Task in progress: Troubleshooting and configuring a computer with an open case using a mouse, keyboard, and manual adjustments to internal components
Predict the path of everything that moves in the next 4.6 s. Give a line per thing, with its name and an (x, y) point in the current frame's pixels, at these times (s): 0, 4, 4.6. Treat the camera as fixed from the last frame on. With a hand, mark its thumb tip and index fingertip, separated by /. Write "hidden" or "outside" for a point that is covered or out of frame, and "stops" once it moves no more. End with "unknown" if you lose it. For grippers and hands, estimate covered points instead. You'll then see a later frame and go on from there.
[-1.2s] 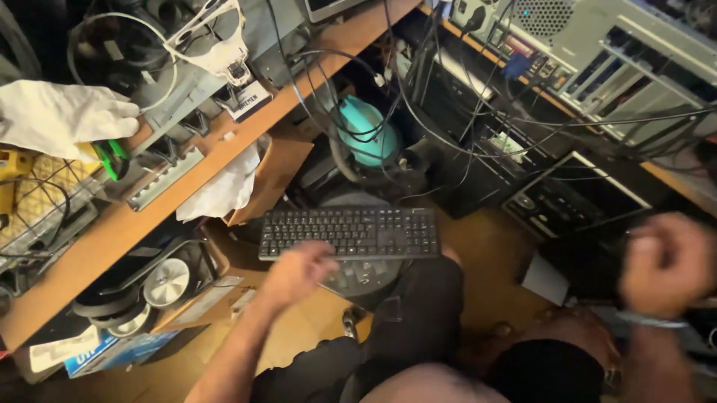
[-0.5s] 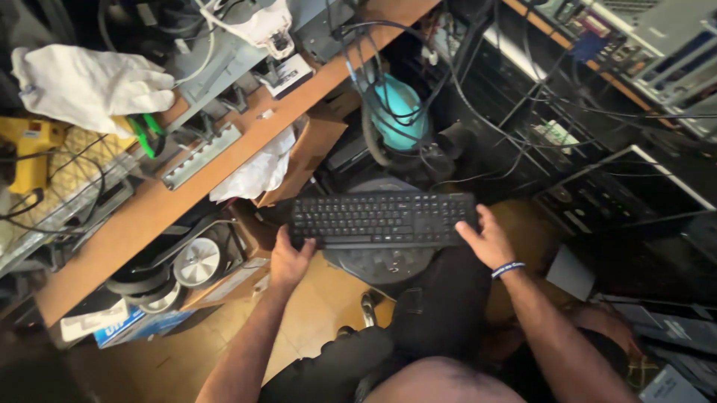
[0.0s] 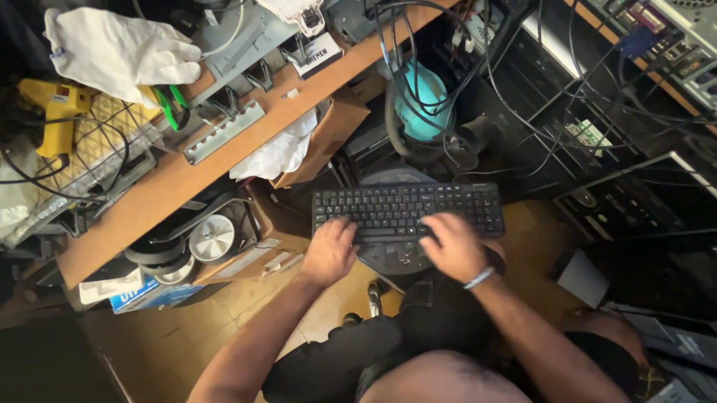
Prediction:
black keyboard: (407, 212) (414, 197) (414, 197)
left hand: (356, 249)/(355, 225) (382, 221)/(369, 197) (369, 205)/(370, 196)
right hand: (425, 238)/(425, 219) (389, 229)/(392, 210) (391, 227)/(387, 203)

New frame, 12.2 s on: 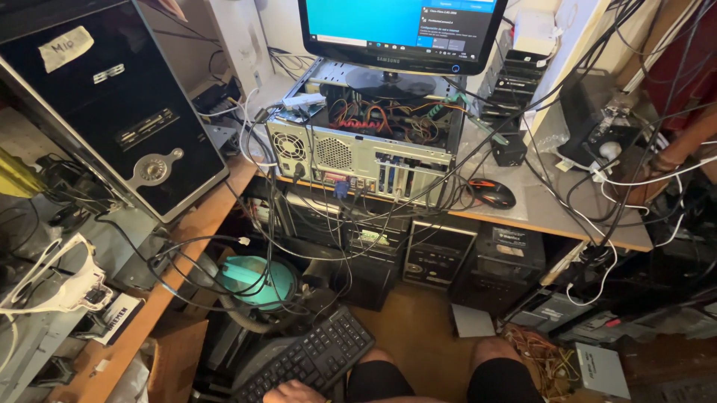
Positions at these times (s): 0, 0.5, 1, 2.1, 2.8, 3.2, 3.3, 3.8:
black keyboard: (305, 364) (305, 364) (305, 364) (276, 365) (283, 366) (289, 373) (293, 368) (298, 368)

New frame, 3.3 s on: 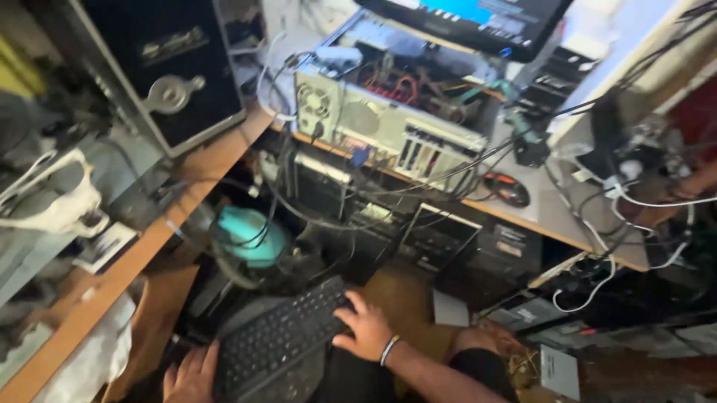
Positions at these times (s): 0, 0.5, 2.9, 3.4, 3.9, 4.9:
black keyboard: (282, 338) (288, 339) (295, 322) stops
black and orange mouse: (506, 189) (506, 189) (490, 189) stops
left hand: (220, 393)/(214, 339) (209, 359)/(216, 339) unknown
right hand: (334, 342)/(334, 313) (346, 348)/(344, 315) (482, 197)/(480, 180) (485, 197)/(485, 180) (486, 200)/(484, 184) (480, 199)/(480, 183)

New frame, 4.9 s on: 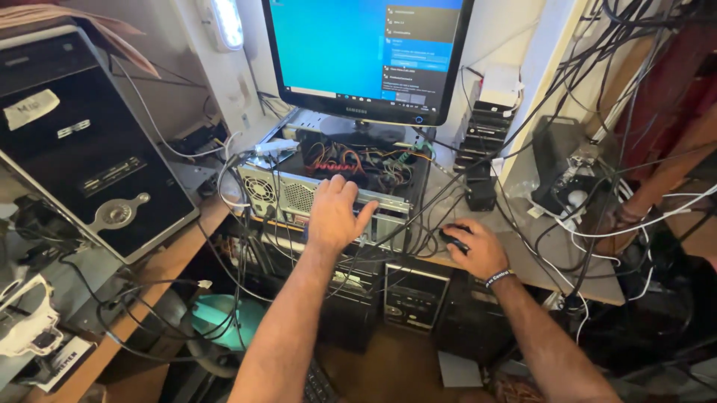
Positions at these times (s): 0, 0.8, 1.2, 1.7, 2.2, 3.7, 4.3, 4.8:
black and orange mouse: (457, 237) (456, 239) (456, 239) (459, 233) (475, 234) (471, 225) (464, 234) (461, 235)
left hand: (375, 205)/(353, 197) (380, 199)/(354, 195) (381, 200)/(355, 194) (383, 198)/(355, 191) (383, 198)/(355, 192) (472, 252)/(433, 229) (472, 278)/(450, 245) (434, 238)/(423, 245)
right hand: (448, 244)/(444, 229) (449, 245)/(444, 230) (450, 244)/(445, 226) (452, 238)/(454, 216) (465, 240)/(474, 215) (461, 226)/(476, 208) (454, 237)/(461, 215) (451, 240)/(454, 219)

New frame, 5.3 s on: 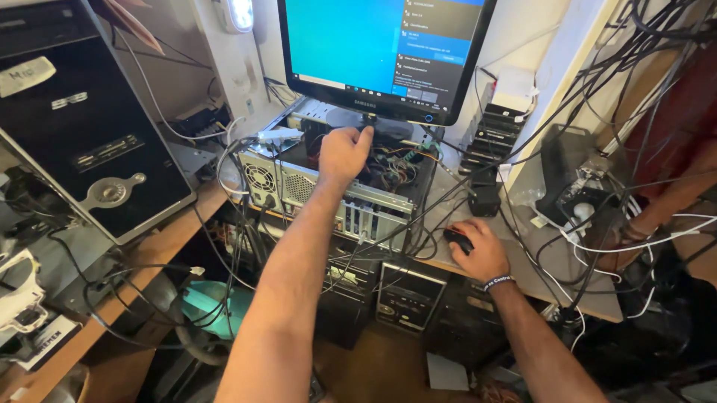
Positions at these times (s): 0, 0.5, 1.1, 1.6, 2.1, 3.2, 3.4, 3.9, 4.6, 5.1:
left hand: (370, 127)/(363, 147) (379, 153)/(368, 163) stops

